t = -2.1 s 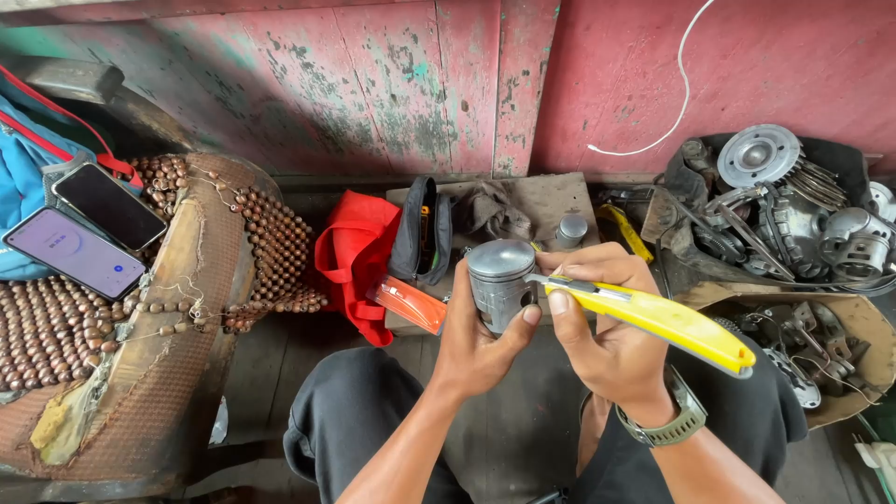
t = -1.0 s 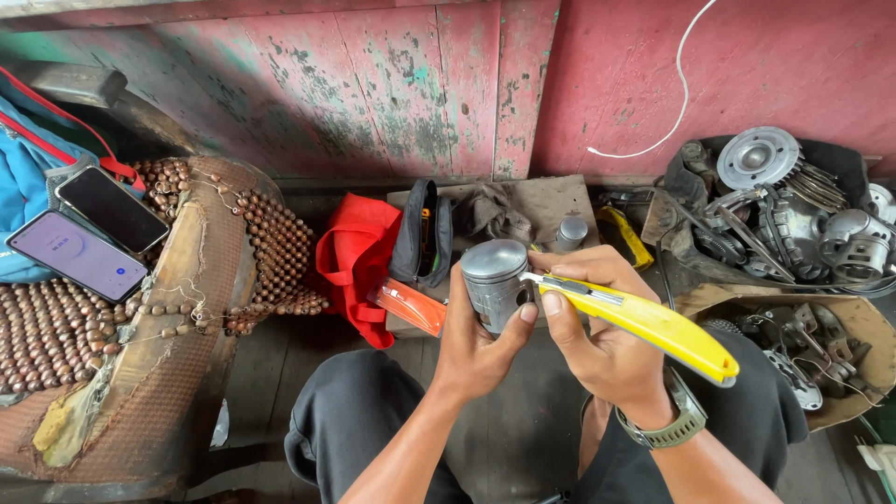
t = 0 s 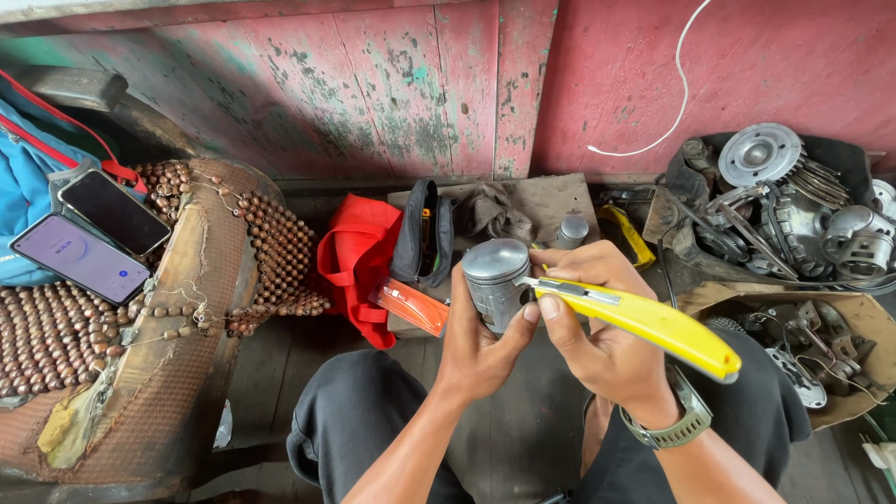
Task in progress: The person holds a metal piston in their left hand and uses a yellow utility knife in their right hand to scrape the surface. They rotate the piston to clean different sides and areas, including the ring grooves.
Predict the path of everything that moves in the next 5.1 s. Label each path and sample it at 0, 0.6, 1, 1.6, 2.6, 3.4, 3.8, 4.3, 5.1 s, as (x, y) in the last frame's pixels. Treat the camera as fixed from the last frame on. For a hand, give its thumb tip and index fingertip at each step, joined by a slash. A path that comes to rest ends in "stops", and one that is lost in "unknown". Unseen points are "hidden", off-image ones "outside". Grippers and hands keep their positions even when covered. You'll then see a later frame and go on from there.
right hand: (541, 298)/(554, 280) (534, 300)/(544, 285) (528, 304)/(538, 290) (535, 302)/(544, 287) stops

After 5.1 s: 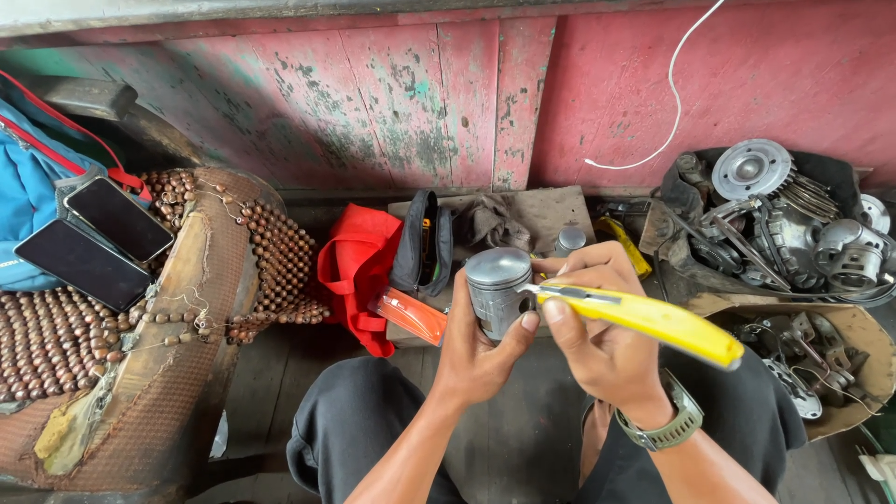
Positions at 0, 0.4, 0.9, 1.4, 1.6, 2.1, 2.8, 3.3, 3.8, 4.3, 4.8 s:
yellow utility knife: (638, 316) (629, 319) (637, 310) (635, 319) (618, 329) (621, 329) (641, 316) (630, 324) (618, 328) (621, 323) (630, 321)
right hand: (547, 305)/(544, 292) (532, 308)/(538, 294) (548, 299)/(550, 291) (541, 304)/(545, 291) (531, 312)/(538, 294) (531, 313)/(540, 298) (555, 302)/(557, 293) (539, 308)/(544, 297) (529, 314)/(535, 298) (531, 307)/(537, 293) (540, 305)/(543, 292)

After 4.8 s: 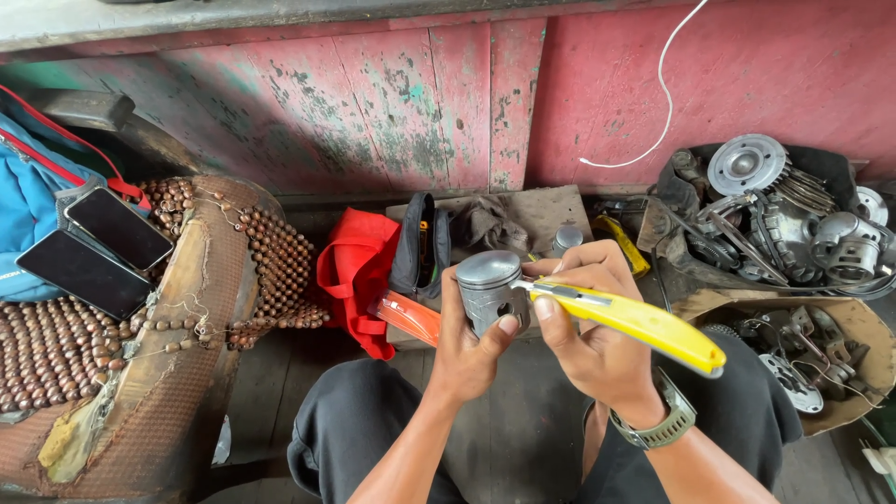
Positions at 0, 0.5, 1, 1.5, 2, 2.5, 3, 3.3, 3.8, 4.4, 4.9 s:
yellow utility knife: (624, 318) (634, 310) (634, 316) (660, 309) (640, 313) (630, 301) (630, 299) (625, 298) (630, 300) stops
right hand: (535, 304)/(539, 290) (543, 299)/(548, 291) (544, 303)/(546, 295) (570, 294)/(573, 281) (549, 304)/(555, 288) (544, 296)/(550, 285) (545, 294)/(552, 279) (541, 295)/(547, 282) (546, 294)/(553, 279) (541, 293)/(546, 294) (542, 298)/(548, 286)

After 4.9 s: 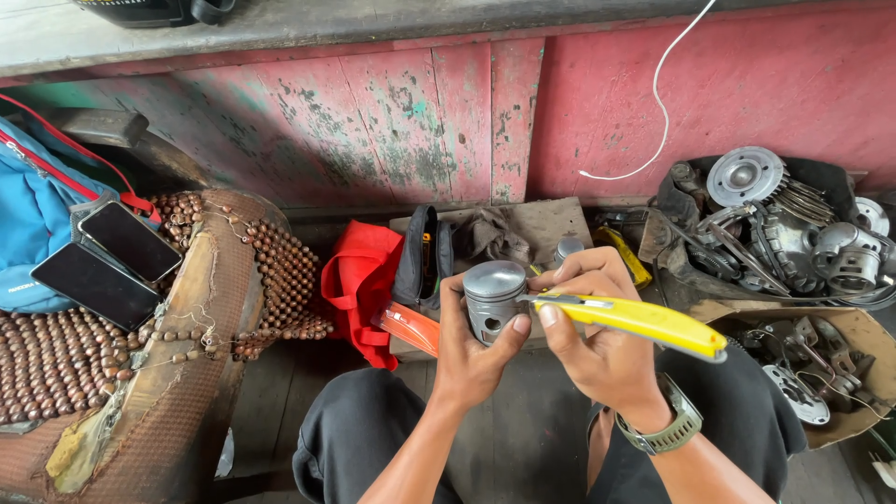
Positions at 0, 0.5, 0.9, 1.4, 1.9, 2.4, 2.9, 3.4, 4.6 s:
right hand: (542, 311)/(548, 298) (530, 314)/(538, 314) (542, 309)/(546, 308) (539, 313)/(545, 297) (529, 317)/(537, 311) (531, 318)/(539, 315) (539, 315)/(543, 311) (546, 313)/(548, 308) (546, 311)/(546, 297)

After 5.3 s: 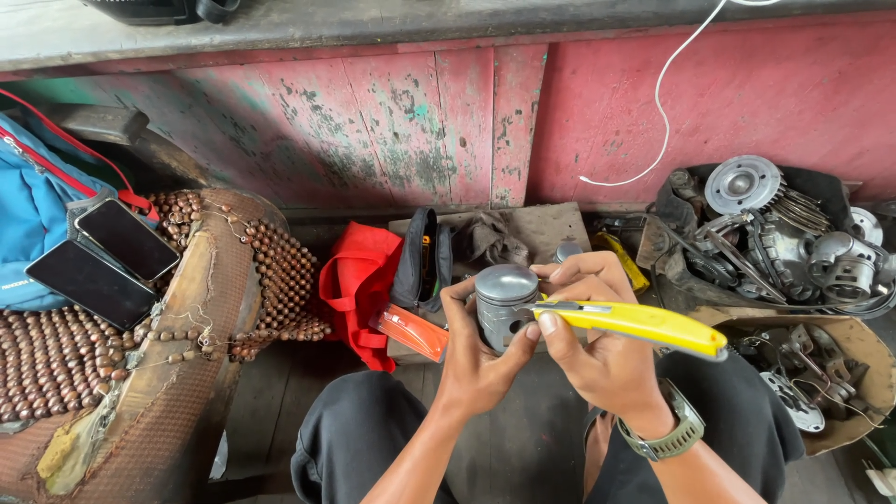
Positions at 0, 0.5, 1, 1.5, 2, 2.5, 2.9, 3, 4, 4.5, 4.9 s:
yellow utility knife: (630, 321) (624, 326) (633, 320) (632, 324) (617, 333) (601, 335) (590, 342) (605, 334) (615, 322) (612, 320) (600, 332)
left hand: (536, 332)/(489, 281) (534, 332)/(486, 285) (533, 331)/(484, 288) (539, 328)/(484, 285) (535, 328)/(479, 285) (528, 323)/(471, 287) stops
right hand: (542, 320)/(547, 307) (535, 324)/(541, 309) (546, 315)/(549, 304) (539, 313)/(548, 315) (531, 318)/(542, 312) (521, 310)/(527, 301) (520, 316)/(528, 305) (525, 312)/(532, 301) (527, 311)/(537, 312) (528, 307)/(538, 311) (522, 310)/(534, 306)

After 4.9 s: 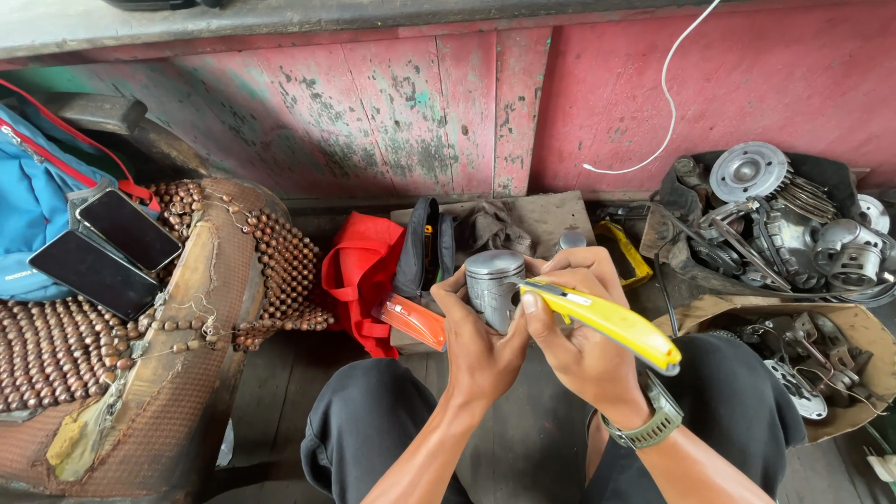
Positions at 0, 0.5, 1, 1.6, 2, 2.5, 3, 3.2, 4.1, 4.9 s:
yellow utility knife: (602, 318) (597, 322) (586, 326) (598, 327) (604, 320) (615, 311) (619, 305) (610, 314) (650, 299) (606, 313)
right hand: (523, 296)/(535, 291) (521, 304)/(530, 281) (515, 307)/(521, 285) (524, 306)/(530, 285) (518, 299)/(527, 293) (528, 298)/(536, 296) (532, 295)/(538, 294) (526, 300)/(534, 298) (567, 294)/(562, 284) (528, 302)/(531, 284)

